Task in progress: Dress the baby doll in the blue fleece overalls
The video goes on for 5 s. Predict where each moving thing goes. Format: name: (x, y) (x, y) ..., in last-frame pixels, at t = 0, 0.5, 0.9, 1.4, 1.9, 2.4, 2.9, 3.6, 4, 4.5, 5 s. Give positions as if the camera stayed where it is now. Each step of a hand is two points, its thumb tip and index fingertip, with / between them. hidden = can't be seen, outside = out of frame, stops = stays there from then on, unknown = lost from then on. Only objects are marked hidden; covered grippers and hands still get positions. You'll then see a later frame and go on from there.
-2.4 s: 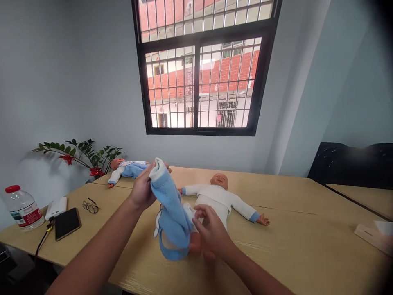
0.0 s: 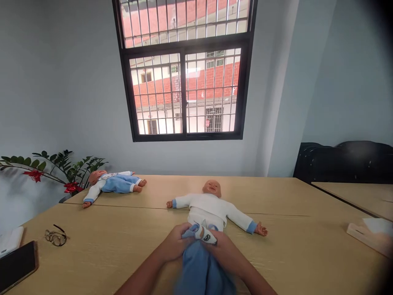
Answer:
blue fleece overalls: (201, 264) (201, 262) (208, 259) (211, 264) (211, 291) outside (191, 271) (189, 259) (188, 262) (188, 259) (192, 265)
baby doll in white top and leggings: (208, 213) (208, 213) (208, 213) (208, 213) (208, 213) (206, 215) (210, 215) (214, 218) (215, 218) stops
left hand: (198, 237)/(198, 236) (191, 226)/(202, 237) (200, 248)/(204, 250) (202, 268)/(209, 254) outside/(202, 283) outside/(194, 292) unknown
right hand: (201, 242)/(200, 246) (206, 260)/(198, 249) (210, 240)/(201, 232) (214, 243)/(202, 238) (206, 228)/(193, 244) (191, 254)/(183, 245) (186, 239)/(187, 239) (191, 231)/(186, 230) (188, 236)/(184, 236) (187, 236)/(181, 235) (189, 239)/(188, 238)

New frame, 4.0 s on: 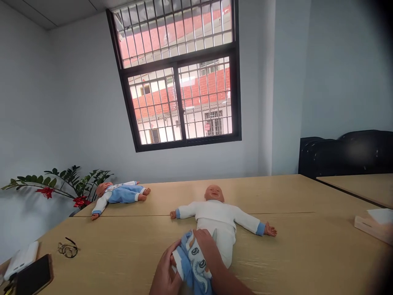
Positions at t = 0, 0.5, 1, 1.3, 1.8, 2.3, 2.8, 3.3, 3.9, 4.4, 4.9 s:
blue fleece overalls: (193, 265) (192, 262) (196, 267) (196, 275) (211, 243) (212, 250) (210, 249) (208, 243) (209, 250) stops
baby doll in white top and leggings: (216, 220) (216, 220) (216, 222) (214, 224) (209, 221) (209, 224) (207, 218) stops
left hand: (181, 261)/(180, 239) (172, 252)/(170, 248) (177, 255)/(171, 244) (171, 251)/(166, 241) (172, 275)/(170, 261) outside (198, 217)/(202, 218) unknown
right hand: (192, 240)/(188, 240) (191, 240)/(186, 239) (191, 242)/(191, 240) (196, 238)/(204, 248) (221, 207)/(220, 210) (213, 213)/(211, 212) (209, 220)/(205, 216) (218, 208)/(217, 209) (211, 223)/(211, 227) (208, 215)/(205, 221) (212, 219)/(207, 222)

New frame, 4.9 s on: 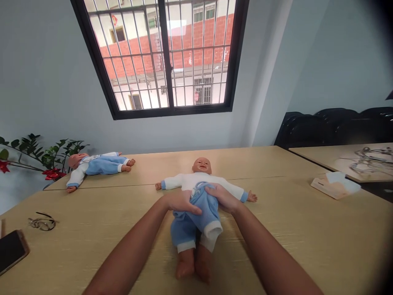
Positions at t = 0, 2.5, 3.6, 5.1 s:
blue fleece overalls: (198, 215) hidden (204, 225) (206, 218)
baby doll in white top and leggings: (199, 184) (198, 192) (200, 195) (204, 194)
right hand: (204, 187)/(198, 190) (205, 198)/(213, 181) (207, 201)/(209, 193) (217, 198)/(216, 196)

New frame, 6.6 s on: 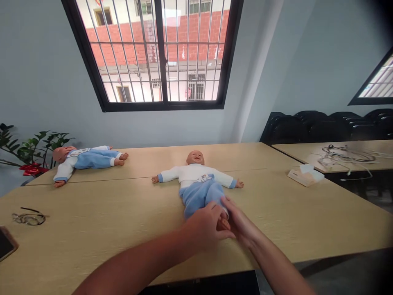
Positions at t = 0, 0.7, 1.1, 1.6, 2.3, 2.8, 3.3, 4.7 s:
blue fleece overalls: (201, 195) (207, 198) (200, 196) (200, 196) (204, 194) (208, 194) (213, 196) hidden
baby doll in white top and leggings: (196, 178) (201, 179) (197, 177) (197, 179) (199, 179) (202, 179) (206, 181) (194, 185)
left hand: (234, 238)/(226, 223) (186, 181)/(186, 183) (175, 178)/(174, 175) (176, 186)/(177, 185) (187, 189)/(188, 192) (193, 197)/(187, 198) (196, 193)/(192, 194) (191, 253)/(182, 229)
right hand: (221, 200)/(218, 199) (233, 217)/(231, 200) (231, 220)/(227, 209) (193, 242)/(191, 226) (221, 212)/(221, 207) (235, 203)/(232, 200) (249, 217)/(250, 213) unknown

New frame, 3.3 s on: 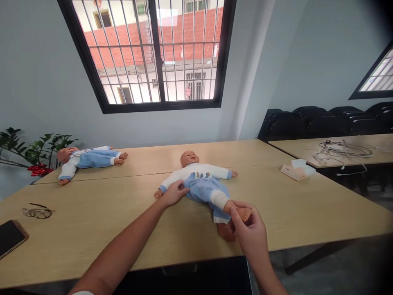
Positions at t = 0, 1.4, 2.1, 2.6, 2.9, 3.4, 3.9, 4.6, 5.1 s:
blue fleece overalls: (206, 190) hidden (177, 196) (177, 197) (181, 199) (188, 193) (196, 192) (190, 193) (192, 192)
baby doll in white top and leggings: (198, 176) (186, 180) (185, 182) (185, 181) (185, 182) (188, 177) stops
left hand: (189, 188)/(186, 189) (181, 240)/(174, 219) (148, 215)/(153, 215) (147, 220)/(154, 223) (189, 242)/(187, 229) (211, 225)/(213, 216) (180, 182)/(179, 184) (174, 178)/(172, 178) (169, 178)/(170, 174)

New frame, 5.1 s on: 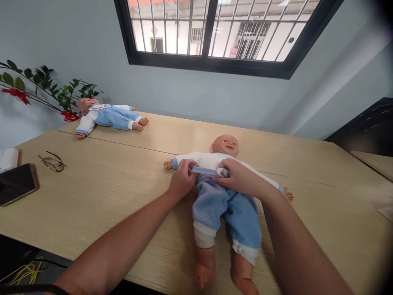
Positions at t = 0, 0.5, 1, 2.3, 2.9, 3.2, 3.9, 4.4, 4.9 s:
blue fleece overalls: (225, 205) (223, 203) (222, 202) (223, 206) (214, 201) (213, 201) (215, 200) (212, 206) (207, 211)
baby doll in white top and leggings: (222, 180) (222, 180) (221, 181) (224, 182) (216, 178) (217, 177) (215, 177) (211, 181) (211, 184)
left hand: (194, 170)/(195, 166) (198, 174)/(200, 169) (192, 172)/(192, 170) (191, 165)/(189, 163) (184, 165)/(185, 160) (187, 165)/(182, 168) (187, 174)/(185, 170) (164, 166)/(167, 166) (165, 167)/(167, 169)
right hand: (213, 178)/(219, 174) (204, 154)/(202, 155) (186, 160)/(177, 154) (193, 162)/(202, 172) (185, 162)/(191, 163) (184, 160)/(191, 163) (191, 152)/(199, 154) (208, 149)/(215, 152) (209, 157)/(219, 165)

